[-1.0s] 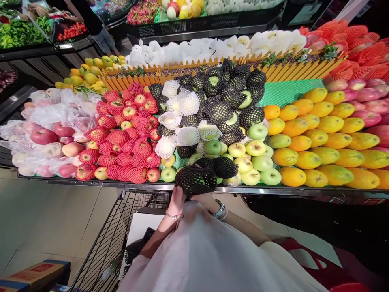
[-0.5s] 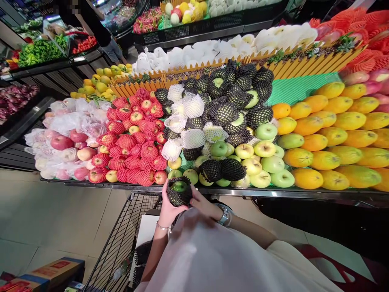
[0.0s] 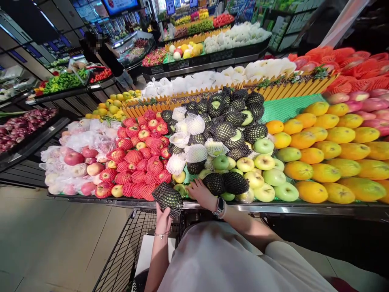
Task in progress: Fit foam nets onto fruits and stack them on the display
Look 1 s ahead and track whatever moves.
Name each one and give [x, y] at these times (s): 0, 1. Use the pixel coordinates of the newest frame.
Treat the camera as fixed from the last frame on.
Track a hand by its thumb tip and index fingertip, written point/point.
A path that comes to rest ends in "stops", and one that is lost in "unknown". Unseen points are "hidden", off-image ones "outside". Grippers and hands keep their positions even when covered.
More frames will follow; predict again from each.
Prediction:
green apple in black foam net: [168, 198] [197, 184]
yellow-green apple: [181, 191] [207, 207]
left hand: [168, 205]/[159, 194] [198, 188]/[192, 177]
right hand: [194, 193]/[186, 186] [206, 221]/[202, 195]

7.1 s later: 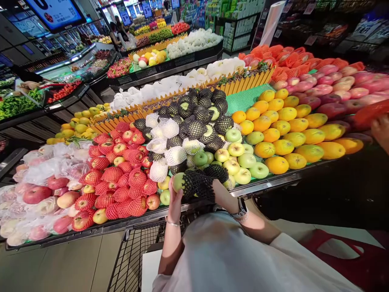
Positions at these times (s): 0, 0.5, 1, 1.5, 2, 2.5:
yellow-green apple: [181, 183] [185, 185] [178, 185] [181, 189] [176, 208] [172, 201]
black foam net: [198, 187] [198, 188] [184, 184] [185, 189] [178, 208] [173, 200]
left hand: [179, 186]/[177, 177] [187, 188]/[184, 178] [171, 183]/[173, 179] [174, 191]/[177, 184] [163, 212]/[174, 200] [160, 204]/[162, 203]
right hand: [197, 186]/[190, 186] [190, 192]/[187, 186] [199, 189]/[191, 187] [197, 196]/[188, 185] [191, 214]/[179, 201] [180, 212]/[176, 188]

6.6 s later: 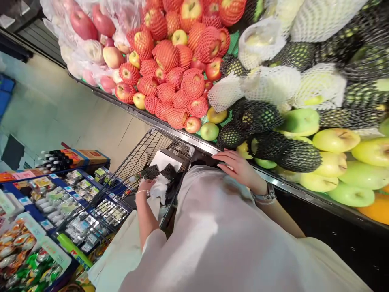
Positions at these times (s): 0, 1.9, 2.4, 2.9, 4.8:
white foam net: hidden [268, 171] [321, 186] [386, 239] hidden
left hand: [161, 177]/[157, 181] [248, 140]/[244, 135] [279, 202]/[289, 192] [334, 184]/[341, 174] [354, 162]/[332, 148]

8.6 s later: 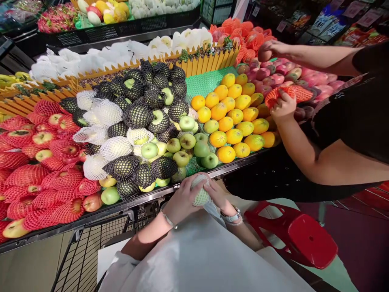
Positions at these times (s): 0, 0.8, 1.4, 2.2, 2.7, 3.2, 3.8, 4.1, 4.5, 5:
white foam net: [200, 190] [191, 158] [198, 161] [195, 171] [195, 171] [195, 171] [195, 171] [195, 171] [195, 171] hidden
green apple: [200, 191] [192, 158] [199, 162] [195, 171] [195, 171] [195, 171] [195, 171] [195, 171] [195, 171] hidden
pale green apple: [202, 148] [213, 144] [209, 147] [202, 151] [198, 154] stops
white foam net: hidden hidden hidden outside [101, 254] [155, 212] [173, 195] [195, 175] [215, 169] [203, 170]
left hand: [207, 207]/[208, 182] [194, 165]/[200, 159] [203, 176]/[208, 165] outside [95, 258]/[99, 270] [145, 215]/[160, 209] [169, 191]/[166, 203] [174, 187]/[188, 178] [180, 168]/[184, 151] [166, 156]/[181, 155]
right hand: [203, 183]/[197, 175] [209, 147]/[216, 135] [208, 151]/[212, 138] unknown

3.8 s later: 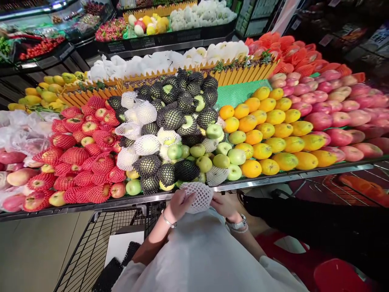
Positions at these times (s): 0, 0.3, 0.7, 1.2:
white foam net: [196, 197] [221, 182] [240, 180] [226, 178]
left hand: [195, 192]/[188, 203] [204, 189]/[215, 184] [201, 171]/[208, 156] [197, 157]/[207, 160]
right hand: [203, 200]/[199, 203] [221, 188]/[222, 183] [242, 185]/[240, 177] [232, 183]/[232, 175]

